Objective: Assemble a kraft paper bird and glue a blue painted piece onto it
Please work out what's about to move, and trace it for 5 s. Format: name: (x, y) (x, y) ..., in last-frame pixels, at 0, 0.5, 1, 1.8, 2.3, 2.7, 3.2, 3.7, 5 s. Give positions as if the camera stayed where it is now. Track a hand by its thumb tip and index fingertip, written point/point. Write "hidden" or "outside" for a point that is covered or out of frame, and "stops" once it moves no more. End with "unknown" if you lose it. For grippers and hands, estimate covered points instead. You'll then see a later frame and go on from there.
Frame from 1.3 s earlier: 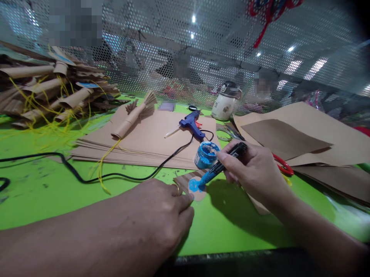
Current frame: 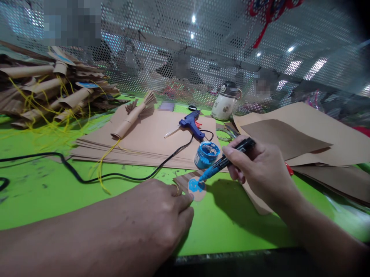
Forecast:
black marker with blue painted tip: (227, 159) (221, 162) (223, 161) (223, 163) (232, 159) (221, 166) (224, 164) (223, 167) (224, 164)
left hand: (176, 225)/(185, 225) (176, 223)/(187, 224) (175, 223)/(187, 223) (178, 229)/(188, 225) (177, 236)/(184, 233) (176, 231)/(186, 225) (175, 232)/(190, 222) (175, 231)/(187, 226) (176, 227)/(183, 224)
right hand: (221, 148)/(228, 158) (215, 154)/(222, 164) (217, 154)/(223, 164) (217, 154)/(223, 162) (227, 147)/(232, 157) (216, 157)/(220, 165) (218, 159)/(222, 166) (217, 162)/(220, 168) (219, 159)/(224, 167)

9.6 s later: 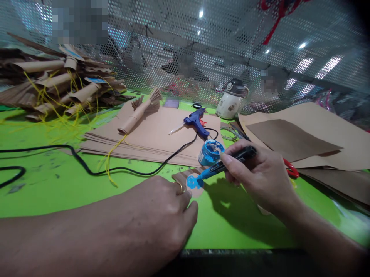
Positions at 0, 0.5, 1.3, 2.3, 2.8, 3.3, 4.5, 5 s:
left hand: (181, 218)/(186, 212) (180, 218)/(186, 214) (179, 219)/(186, 217) (180, 219)/(184, 217) stops

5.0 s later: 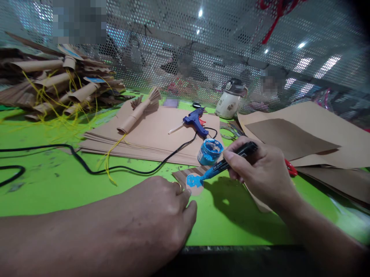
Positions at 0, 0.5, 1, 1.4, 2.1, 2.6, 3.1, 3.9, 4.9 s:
black marker with blue painted tip: (228, 161) (224, 162) (225, 163) (222, 163) (218, 165) (217, 164) (218, 164) (220, 162) (218, 165)
left hand: (179, 218)/(183, 217) (177, 218)/(182, 217) (180, 215)/(187, 211) (178, 218)/(184, 215) (180, 218)/(185, 216) (179, 218)/(188, 218) (178, 221)/(185, 219) (180, 217)/(183, 218) (180, 218)/(190, 218)
right hand: (224, 153)/(229, 161) (218, 158)/(223, 165) (221, 157)/(225, 166) (218, 159)/(221, 165) (215, 161)/(217, 166) (215, 160)/(217, 165) (215, 158)/(218, 165) (216, 158)/(220, 164) (215, 161)/(218, 166)

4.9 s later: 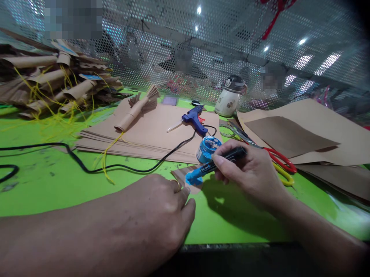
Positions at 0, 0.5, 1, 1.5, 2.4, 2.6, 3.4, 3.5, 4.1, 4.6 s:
black marker with blue painted tip: (217, 163) (216, 161) (219, 160) (218, 160) (225, 156) (223, 158) (222, 160) (221, 160) (221, 161) (223, 159)
right hand: (213, 158)/(216, 164) (213, 157)/(216, 162) (216, 155)/(220, 161) (215, 156)/(218, 162) (220, 149)/(225, 156) (219, 153)/(223, 160) (218, 156)/(223, 161) (217, 157)/(221, 161) (217, 157)/(221, 163) (220, 155)/(223, 160)

